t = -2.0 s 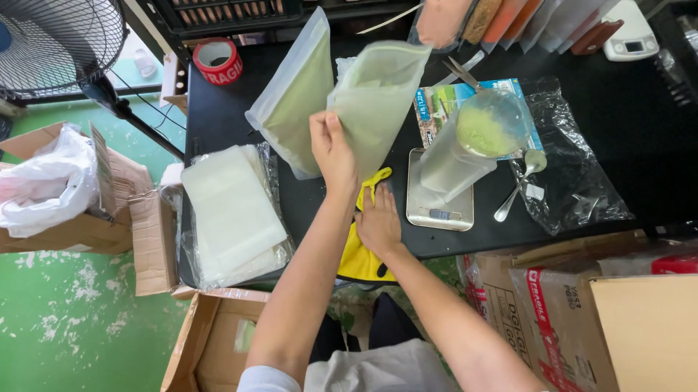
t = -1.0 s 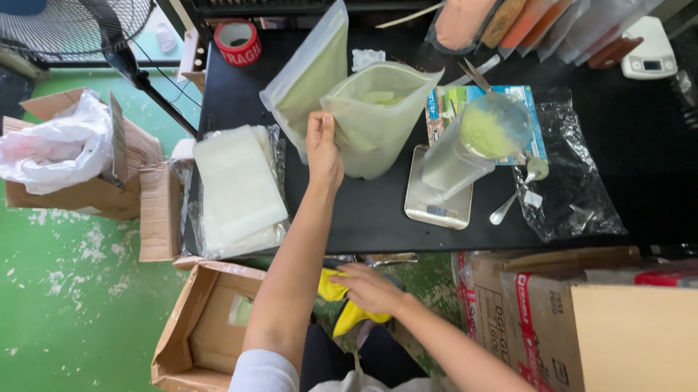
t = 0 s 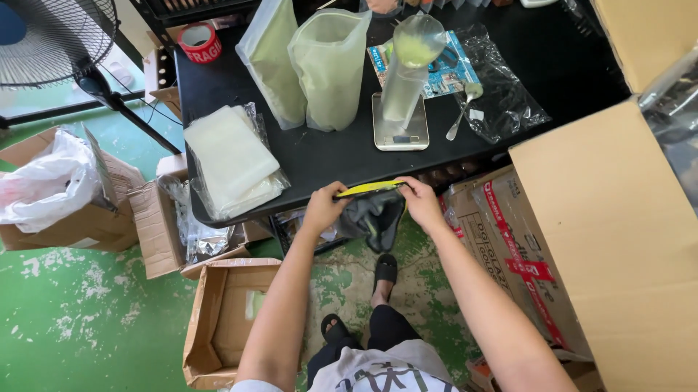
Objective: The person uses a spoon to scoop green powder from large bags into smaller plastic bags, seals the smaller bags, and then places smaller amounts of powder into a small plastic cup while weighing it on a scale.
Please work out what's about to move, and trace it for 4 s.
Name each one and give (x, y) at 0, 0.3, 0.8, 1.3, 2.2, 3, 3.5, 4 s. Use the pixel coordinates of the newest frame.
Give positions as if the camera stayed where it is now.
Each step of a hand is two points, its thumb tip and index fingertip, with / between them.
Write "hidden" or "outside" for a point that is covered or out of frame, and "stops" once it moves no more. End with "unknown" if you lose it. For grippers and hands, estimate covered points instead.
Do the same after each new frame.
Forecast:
yellow cloth: (372, 210) (376, 205) (341, 260) (321, 292) (343, 217) (341, 205) (344, 209) (332, 211)
open pouch of green powder: (330, 70) (330, 70) (330, 70) (330, 70) (330, 70) (330, 70) (330, 70) (314, 117)
left hand: (350, 200)/(349, 194) (340, 210)/(334, 204) (339, 222)/(349, 222) (310, 272)/(319, 265) (278, 215)/(275, 194) (272, 174)/(276, 168) (343, 211)/(340, 202) (357, 215)/(347, 196)
right hand: (402, 188)/(393, 180) (413, 187)/(404, 179) (384, 224)/(386, 202) (367, 210)/(349, 222) (400, 191)/(414, 160) (392, 162)/(391, 169) (325, 130)/(328, 117) (325, 106)/(330, 109)

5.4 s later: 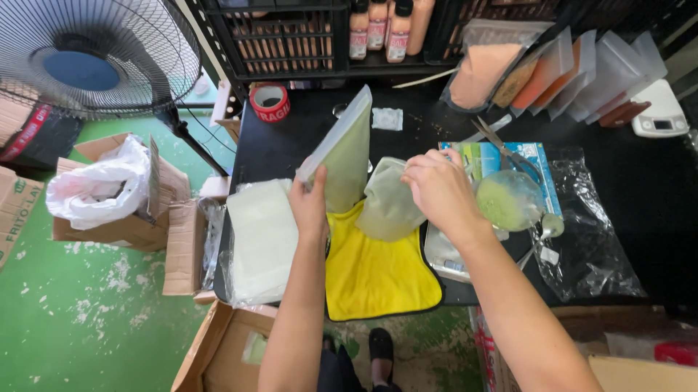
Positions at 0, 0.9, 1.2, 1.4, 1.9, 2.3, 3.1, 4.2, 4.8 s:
yellow cloth: (378, 270) (382, 277) (371, 262) (370, 251) (413, 277) stops
open pouch of green powder: (389, 200) (379, 188) (382, 179) (374, 164) (372, 192) (373, 197) (411, 183) stops
sealed pouch of green powder: (341, 152) (328, 110) stops
clear plastic funnel: (509, 200) (509, 200) (509, 200) (509, 200) (509, 200) (509, 200) (509, 200) (434, 202) (384, 249)
small clear plastic bag: (476, 219) (476, 219) (476, 219) (476, 219) (476, 219) (476, 219) (476, 219) (412, 236) (370, 271)
metal spoon: (537, 243) (537, 243) (537, 243) (537, 243) (537, 243) (537, 243) (537, 243) (518, 215) (468, 258)
left hand: (325, 165)/(307, 158) (350, 223)/(339, 216) (342, 208)/(337, 197) (361, 231)/(353, 205) (370, 226)/(355, 190) (374, 186)/(375, 164) (417, 210)/(402, 208) (413, 246)/(385, 195) (383, 267)/(349, 216)
right hand: (404, 177)/(403, 179) (413, 176)/(413, 178) (417, 167)/(417, 170) (414, 161)/(414, 165) (404, 175)/(404, 184) (406, 159)/(404, 161) (446, 140)/(443, 138) (522, 253)/(508, 254) (541, 309)/(517, 286)

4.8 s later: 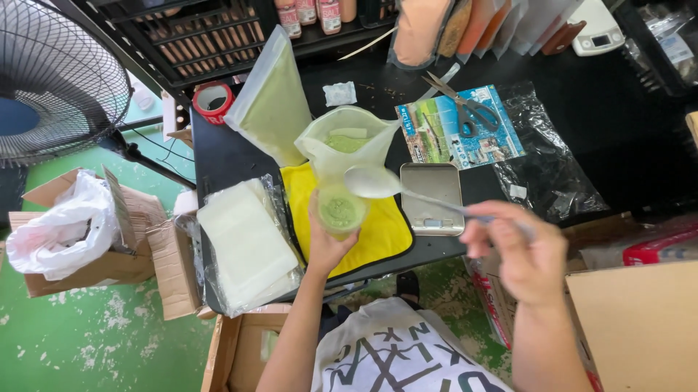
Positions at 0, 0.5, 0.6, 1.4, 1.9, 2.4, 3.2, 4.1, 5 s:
open pouch of green powder: (347, 145) (347, 145) (347, 145) (347, 145) (347, 145) (347, 145) (347, 145) (350, 122) (337, 118)
clear plastic funnel: (339, 206) (334, 207) (328, 209) (314, 182) stops
small clear plastic bag: (340, 232) (338, 232) (334, 235) (325, 212) stops
metal spoon: (420, 197) (364, 217) (359, 220) (351, 179) (343, 164) (336, 182) (343, 174) (354, 130) (347, 103)
silver digital scale: (432, 198) (432, 198) (432, 198) (423, 184) (427, 164) (419, 171) stops
left hand: (360, 230)/(317, 190) (363, 238)/(306, 198) (354, 238)/(316, 215) (414, 233)/(396, 200) (424, 227)/(414, 199) (368, 230)/(353, 228) (342, 238)/(284, 183) (340, 81)/(343, 87) (320, 85)/(319, 97)
right hand: (492, 226)/(470, 212) (387, 238)/(366, 232) (384, 241)/(363, 235) (368, 191)/(349, 189) (367, 186)/(345, 183) (374, 204)/(354, 202) (402, 194)/(379, 193) (401, 139)/(387, 142) (365, 89)/(366, 95)

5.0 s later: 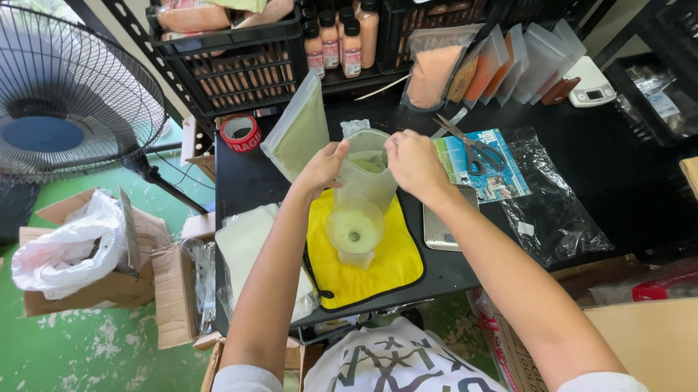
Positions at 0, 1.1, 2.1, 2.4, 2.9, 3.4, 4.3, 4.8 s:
metal spoon: (382, 159) (410, 138) (408, 132) (405, 130) (381, 217) (386, 222) (376, 235) (377, 247)
left hand: (347, 136)/(344, 145) (331, 141)/(329, 137) (363, 252)/(320, 193) (363, 249)/(313, 189) (378, 266)/(312, 209) (378, 258)/(309, 211) (377, 268)/(306, 216) (371, 260)/(307, 218)
right hand: (389, 141)/(388, 145) (448, 113)/(436, 116) (451, 104)/(438, 105) (453, 95)/(440, 99) (406, 196)/(396, 199) (418, 211)/(406, 213) (405, 249)/(394, 246) (406, 267)/(395, 264)

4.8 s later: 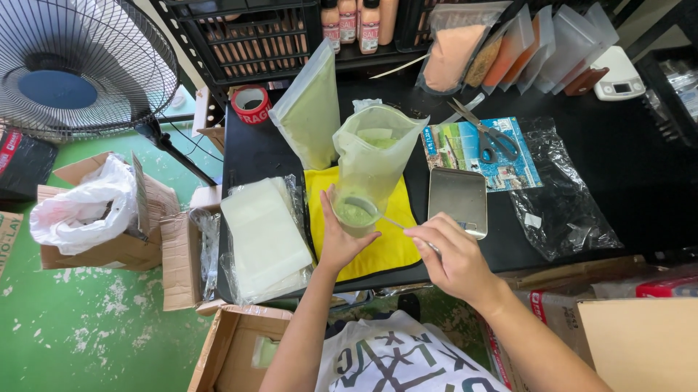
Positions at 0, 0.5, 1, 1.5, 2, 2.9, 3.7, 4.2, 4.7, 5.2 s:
clear plastic funnel: (357, 209) (359, 208) (354, 203) (352, 205) (349, 201) (347, 196) (347, 198) stops
metal spoon: (386, 219) (388, 216) (386, 210) (383, 218) (378, 215) (374, 202) (373, 210) stops
left hand: (378, 236)/(317, 190) (367, 230)/(328, 186) (367, 225)/(326, 185) (366, 227)/(319, 187) (369, 223)/(323, 173) (360, 221)/(324, 153) (360, 223)/(326, 156) (356, 222)/(323, 154) (360, 229)/(320, 161) (369, 227)/(317, 175)
right hand: (413, 240)/(403, 236) (413, 239)/(401, 235) (415, 237)/(405, 231) (409, 245)/(400, 240) (413, 238)/(400, 233) (401, 231)/(392, 223) (399, 232)/(389, 225) (395, 232)/(385, 227) stops

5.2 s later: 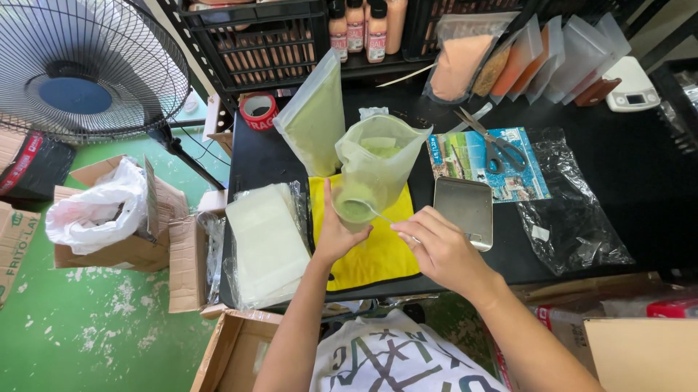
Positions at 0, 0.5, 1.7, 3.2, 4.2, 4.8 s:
metal spoon: (380, 215) (377, 217) (379, 213) (378, 217) (393, 145) (427, 127)
left hand: (374, 230)/(324, 178) (373, 233)/(322, 179) (369, 227)/(307, 172) (367, 229)/(302, 176) (373, 239)/(321, 185) (368, 229)/(305, 174)
right hand: (399, 238)/(391, 231) (398, 240)/(390, 233) (400, 243)/(392, 236) (405, 243)/(395, 237) (402, 126)/(394, 135) (486, 109)/(471, 108)

